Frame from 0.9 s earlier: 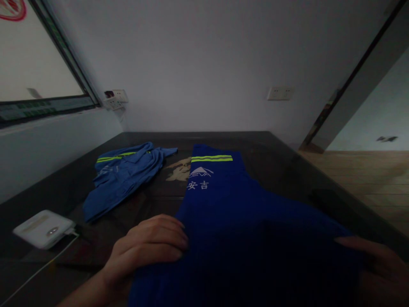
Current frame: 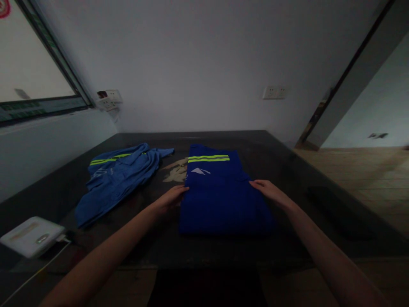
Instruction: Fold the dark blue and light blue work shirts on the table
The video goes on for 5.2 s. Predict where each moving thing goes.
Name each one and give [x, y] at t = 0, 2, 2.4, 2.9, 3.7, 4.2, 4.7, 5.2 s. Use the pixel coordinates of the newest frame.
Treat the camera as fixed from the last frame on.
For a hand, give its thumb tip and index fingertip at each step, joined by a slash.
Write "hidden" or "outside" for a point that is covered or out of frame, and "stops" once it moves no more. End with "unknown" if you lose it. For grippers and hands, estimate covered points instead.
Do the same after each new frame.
dark blue work shirt: [220, 194] [248, 197] [220, 187] [219, 193] [219, 198] stops
left hand: [193, 189]/[194, 188] [182, 141]/[186, 137] [195, 145]/[194, 146] [193, 156]/[193, 156] [195, 154]/[194, 156] [189, 153]/[194, 151] [203, 164]/[203, 157] [202, 164]/[202, 157]
right hand: [247, 182]/[248, 189] [323, 146]/[313, 142] [237, 139]/[236, 140] [231, 153]/[229, 153] [234, 154]/[232, 155] [232, 155]/[232, 157] stops

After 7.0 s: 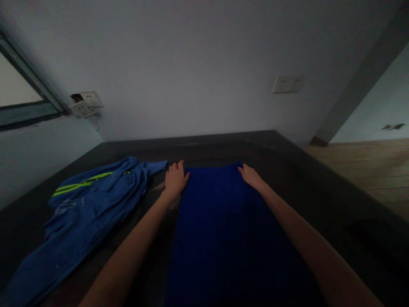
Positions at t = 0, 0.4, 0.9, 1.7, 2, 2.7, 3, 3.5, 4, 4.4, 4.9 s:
dark blue work shirt: [224, 232] [224, 230] [224, 232] [226, 228] [226, 226] [231, 242] [230, 238] stops
left hand: [189, 173]/[184, 163] [202, 179]/[196, 171] [202, 180]/[200, 170] [218, 206]/[217, 190] [218, 206]/[217, 190] [175, 269]/[173, 261] outside/[169, 290] outside/[174, 292] [179, 302]/[174, 287] [179, 301]/[174, 288] [173, 301]/[163, 305]
right hand: [239, 168]/[241, 171] [240, 170]/[241, 162] [240, 171]/[237, 166] [231, 218]/[230, 200] [247, 213]/[246, 195] [339, 292]/[331, 288] [316, 305]/[313, 296] [308, 299]/[313, 296] [311, 298]/[313, 280] [302, 299]/[306, 285] [303, 300]/[327, 305]

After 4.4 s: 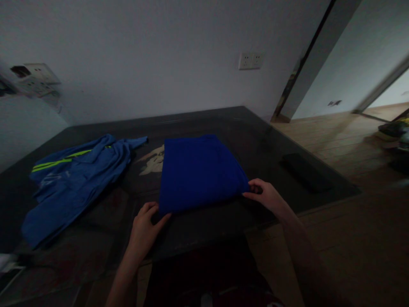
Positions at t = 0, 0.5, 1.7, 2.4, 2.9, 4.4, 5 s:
dark blue work shirt: [199, 173] [199, 172] [202, 174] [202, 174] [204, 177] [202, 176] [204, 180]
left hand: [169, 212]/[164, 210] [163, 208]/[157, 215] [167, 210]/[161, 219] [165, 211]/[160, 219] [169, 213]/[165, 217] [164, 209]/[159, 216] [170, 205]/[165, 212]
right hand: [242, 193]/[247, 189] [244, 195]/[256, 194] [252, 194]/[259, 195] [254, 193]/[258, 195] [255, 199]/[256, 201] [258, 192]/[259, 195] [255, 192]/[260, 197]

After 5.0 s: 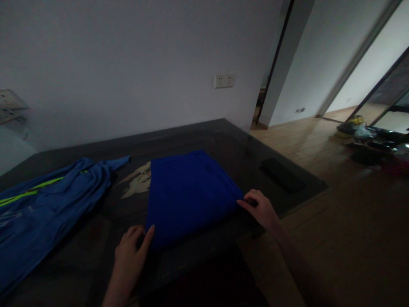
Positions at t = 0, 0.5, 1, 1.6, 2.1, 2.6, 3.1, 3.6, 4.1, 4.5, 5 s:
left hand: [155, 228]/[150, 236] [151, 225]/[146, 222] [181, 211]/[182, 198] [178, 208]/[176, 196] [181, 181]/[174, 173] [174, 179]/[167, 172] [172, 168]/[166, 160] [172, 169]/[166, 162] [171, 169]/[165, 162] [170, 169]/[166, 160] [192, 171]/[191, 163]
right hand: [239, 200]/[245, 204] [246, 185]/[246, 193] [221, 173]/[227, 178] [230, 163]/[229, 164] [198, 176]/[206, 166] [205, 170]/[214, 162] [193, 164]/[199, 155] [197, 163]/[202, 158] [198, 162]/[205, 157] [198, 161]/[205, 157] [199, 149]/[202, 150]

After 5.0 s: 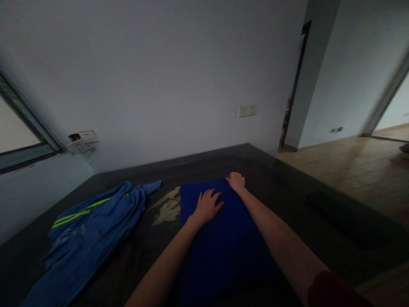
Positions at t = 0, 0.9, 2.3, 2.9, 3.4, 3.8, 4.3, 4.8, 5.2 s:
dark blue work shirt: [220, 235] [223, 237] [225, 237] [223, 233] [221, 232] [222, 226] [248, 205] [265, 185] [275, 181]
left hand: [222, 202]/[220, 193] [203, 195]/[198, 186] [182, 193]/[179, 200] [186, 194]/[184, 197] [187, 193]/[186, 192] [185, 194]/[184, 192] unknown
right hand: [227, 177]/[230, 177] [227, 175]/[232, 175] [265, 213]/[273, 223] [260, 221]/[262, 220] [256, 217]/[254, 206] [259, 219]/[256, 197] [279, 190]/[268, 173] [295, 171]/[282, 161] [303, 173]/[292, 165]

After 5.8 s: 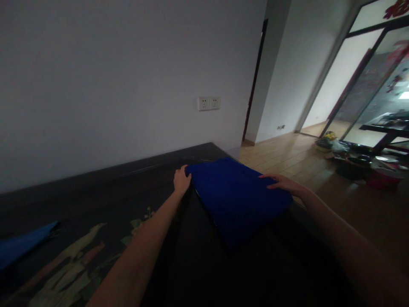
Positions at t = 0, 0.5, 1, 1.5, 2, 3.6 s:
left hand: [190, 174]/[187, 166] [205, 176]/[200, 169] [210, 177]/[210, 168] [255, 229]/[252, 208] [256, 235]/[251, 212] [251, 231]/[250, 214]
right hand: [267, 187]/[258, 178] [254, 195]/[251, 184] [254, 196]/[251, 184] [232, 176]/[233, 169] [222, 173]/[226, 167] unknown

